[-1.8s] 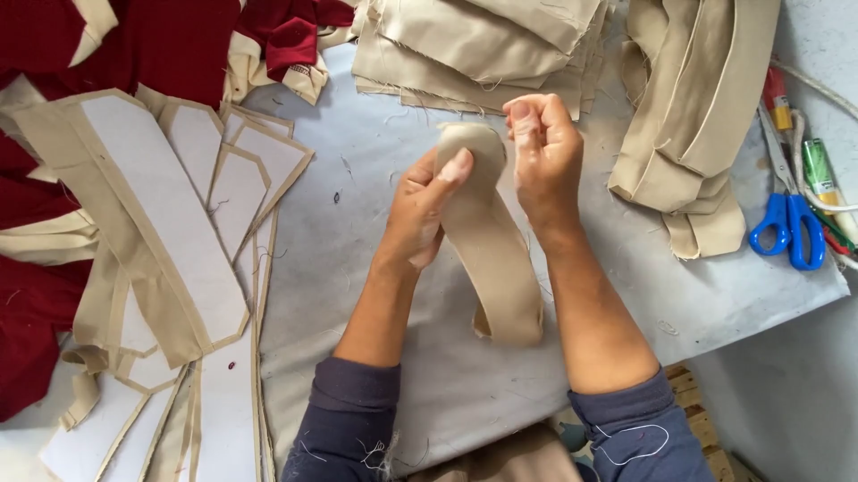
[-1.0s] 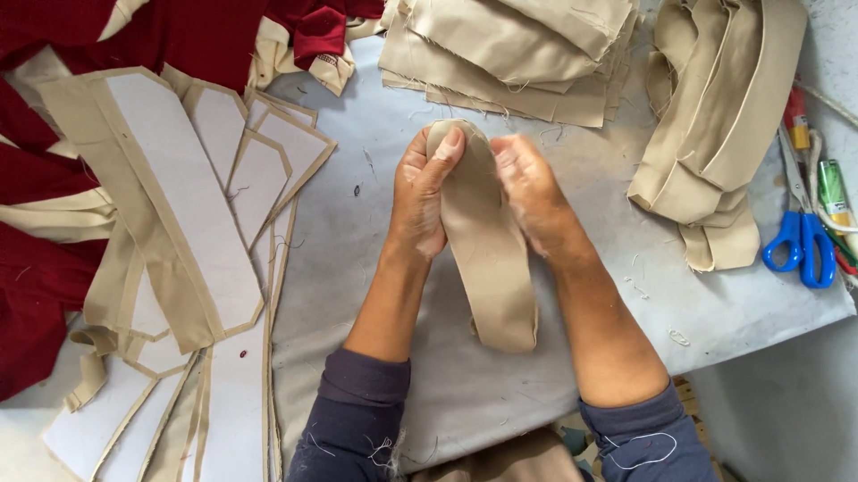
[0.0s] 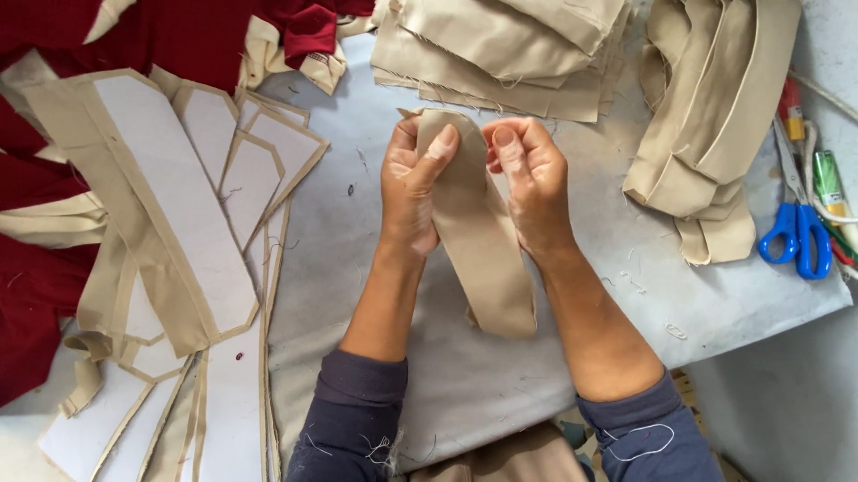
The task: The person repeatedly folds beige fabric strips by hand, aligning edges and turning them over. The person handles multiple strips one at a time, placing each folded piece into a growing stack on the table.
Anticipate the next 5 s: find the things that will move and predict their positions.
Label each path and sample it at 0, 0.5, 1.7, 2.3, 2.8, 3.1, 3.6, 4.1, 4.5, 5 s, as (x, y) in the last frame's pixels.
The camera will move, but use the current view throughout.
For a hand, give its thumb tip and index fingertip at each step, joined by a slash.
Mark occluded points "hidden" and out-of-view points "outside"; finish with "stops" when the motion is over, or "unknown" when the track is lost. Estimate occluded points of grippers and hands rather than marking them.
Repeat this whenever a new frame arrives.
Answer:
beige fabric strip with loose thread: (477, 228) (494, 250) (521, 84) (461, 87) (429, 98) (406, 94) (429, 90) (417, 141) (418, 140) (441, 138)
left hand: (451, 130)/(437, 127) (479, 150)/(477, 127) (511, 182)/(495, 168) (479, 142)/(474, 133) (470, 159)/(472, 144) (436, 121)/(453, 122) (499, 159)/(503, 161) (403, 115)/(389, 101) (322, 124)/(316, 117) (320, 116)/(310, 117)
right hand: (500, 129)/(487, 128) (485, 156)/(479, 166) (546, 120)/(539, 134) (505, 147)/(496, 141) (491, 144)/(491, 157) (477, 155)/(484, 152) (523, 134)/(512, 127) (483, 153)/(477, 137) (530, 144)/(524, 137) (579, 122)/(570, 114)

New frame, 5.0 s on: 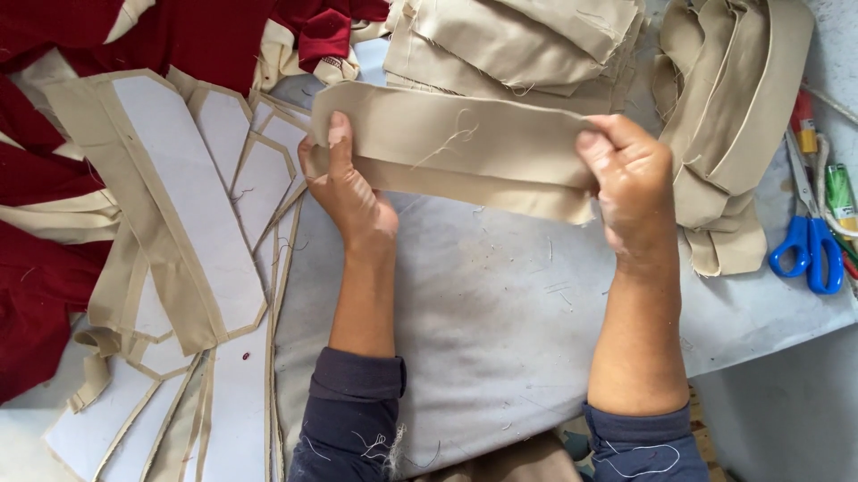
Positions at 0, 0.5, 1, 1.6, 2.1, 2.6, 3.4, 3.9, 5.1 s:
beige fabric strip with loose thread: (456, 145) (538, 147) (784, 78) (724, 82) stops
beige strip with white interfacing: (223, 138) (223, 138) (223, 138) (223, 138) (217, 122) (390, 122) (520, 126) (481, 156) (491, 184)
beige strip with white interfacing: (168, 208) (168, 208) (168, 208) (168, 208) (180, 175) (237, 147) (293, 176) stops
left hand: (337, 121)/(326, 122) (410, 139)/(415, 116) (283, 131)/(296, 116) (213, 184)/(278, 135) (224, 150)/(247, 131) (387, 152)/(395, 168) (515, 169)/(483, 124) (434, 139)/(436, 124) (418, 230)/(477, 180)
right hand: (593, 132)/(584, 123) (649, 132)/(639, 104) (771, 158)/(828, 134) (727, 123)/(731, 98) (667, 123)/(654, 110) (646, 125)/(626, 116) (537, 166)/(523, 132) (568, 175)/(556, 130) (578, 160)/(585, 148)

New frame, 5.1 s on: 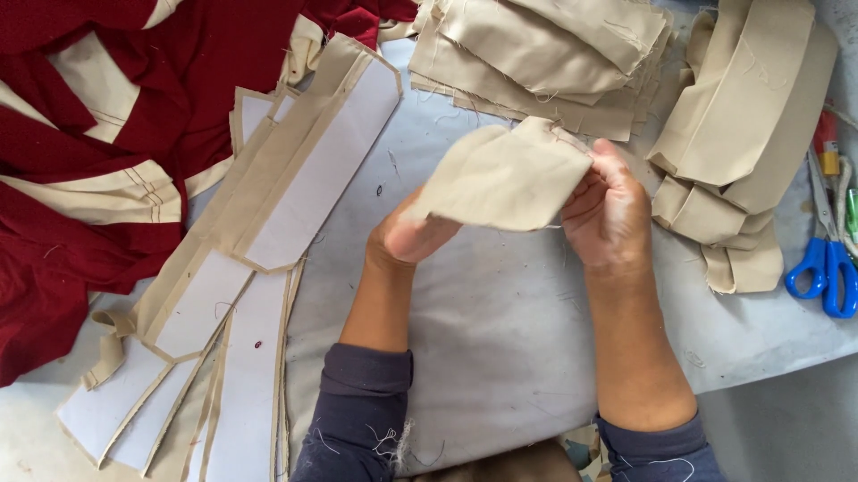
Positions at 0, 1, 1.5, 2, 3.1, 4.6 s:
beige strip with white interfacing: (507, 177) (502, 230) (491, 246) (497, 254) (521, 250) (503, 218)
left hand: (434, 217)/(494, 172) (498, 152)/(485, 149) (517, 165)/(505, 155) (500, 159)/(497, 170) (513, 179)/(500, 169) (470, 130)/(524, 145)
right hand: (593, 160)/(601, 149) (505, 184)/(502, 172) (513, 178)/(486, 180) (523, 172)/(513, 175) (528, 180)/(533, 196) (556, 210)/(547, 186)

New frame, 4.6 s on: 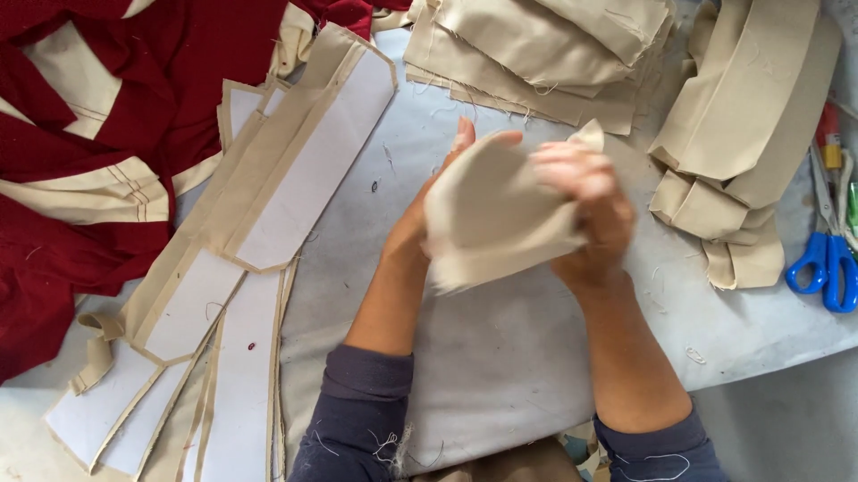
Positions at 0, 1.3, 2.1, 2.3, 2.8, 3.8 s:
beige strip with white interfacing: (499, 212) (501, 231) (531, 280) (526, 269) (539, 260) (513, 249)
left hand: (464, 121)/(520, 137) (518, 160)/(503, 95) (519, 179)/(527, 174) (510, 166)/(509, 179) (510, 201)/(524, 191) (507, 152)/(500, 155)
right hand: (553, 203)/(544, 179) (547, 158)/(535, 155) (565, 145)/(563, 168) (574, 142)/(566, 170) (589, 126)/(578, 155) (529, 169)/(525, 172)

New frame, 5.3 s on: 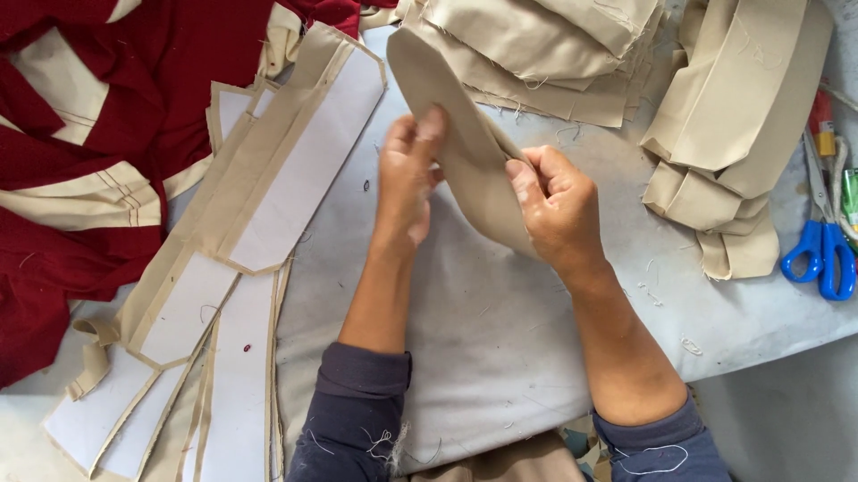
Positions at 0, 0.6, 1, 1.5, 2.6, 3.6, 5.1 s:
beige strip with white interfacing: (466, 150) (413, 135) (430, 124) (477, 125) (763, 77) (777, 98) (777, 98)
beige strip with white interfacing: (295, 155) (295, 155) (295, 155) (295, 155) (295, 155) (295, 155) (555, 187)
left hand: (443, 110)/(438, 114) (366, 109)/(388, 115) (411, 112)/(434, 122) (469, 125)/(443, 127) (492, 134)/(490, 118) (455, 145)/(460, 132) (562, 208)/(560, 148)
right hand: (513, 162)/(508, 172) (494, 186)/(490, 176) (514, 173)/(510, 168) (570, 143)/(556, 122) (777, 143)/(781, 127) (696, 45)/(730, 21) (644, 110)/(563, 108)

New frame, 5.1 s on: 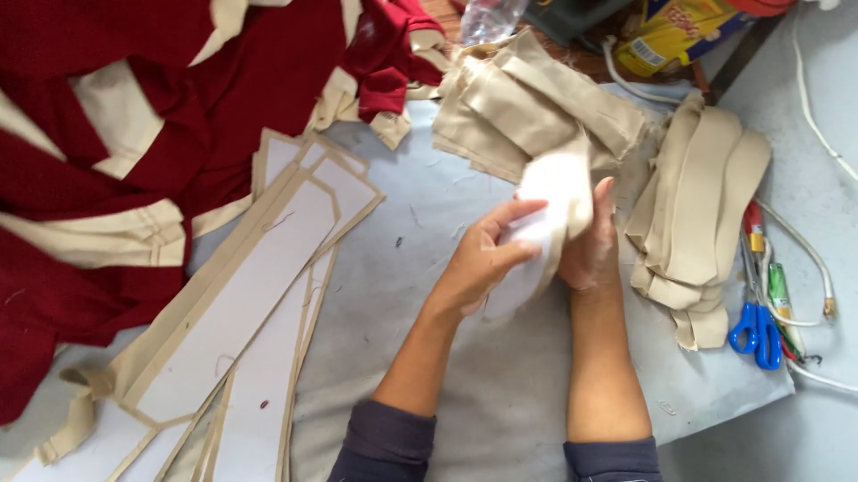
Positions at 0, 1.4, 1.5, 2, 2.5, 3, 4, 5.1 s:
beige strip with white interfacing: (543, 234) (490, 271) (500, 265) (518, 255) (513, 272) (496, 303) (512, 297) (524, 265)
left hand: (540, 252)/(538, 200) (485, 198)/(493, 198) (462, 187)/(441, 165) (467, 179)/(459, 161) (501, 189)/(495, 193) (476, 177)/(469, 180) (521, 206)/(507, 208) (490, 217)/(488, 203)
right hand: (609, 177)/(541, 167) (519, 234)/(523, 254) (510, 251)/(520, 270) (526, 205)/(524, 208) (502, 242)/(504, 248) (502, 214)/(499, 220) (527, 202)/(530, 203) (541, 205)/(531, 223)

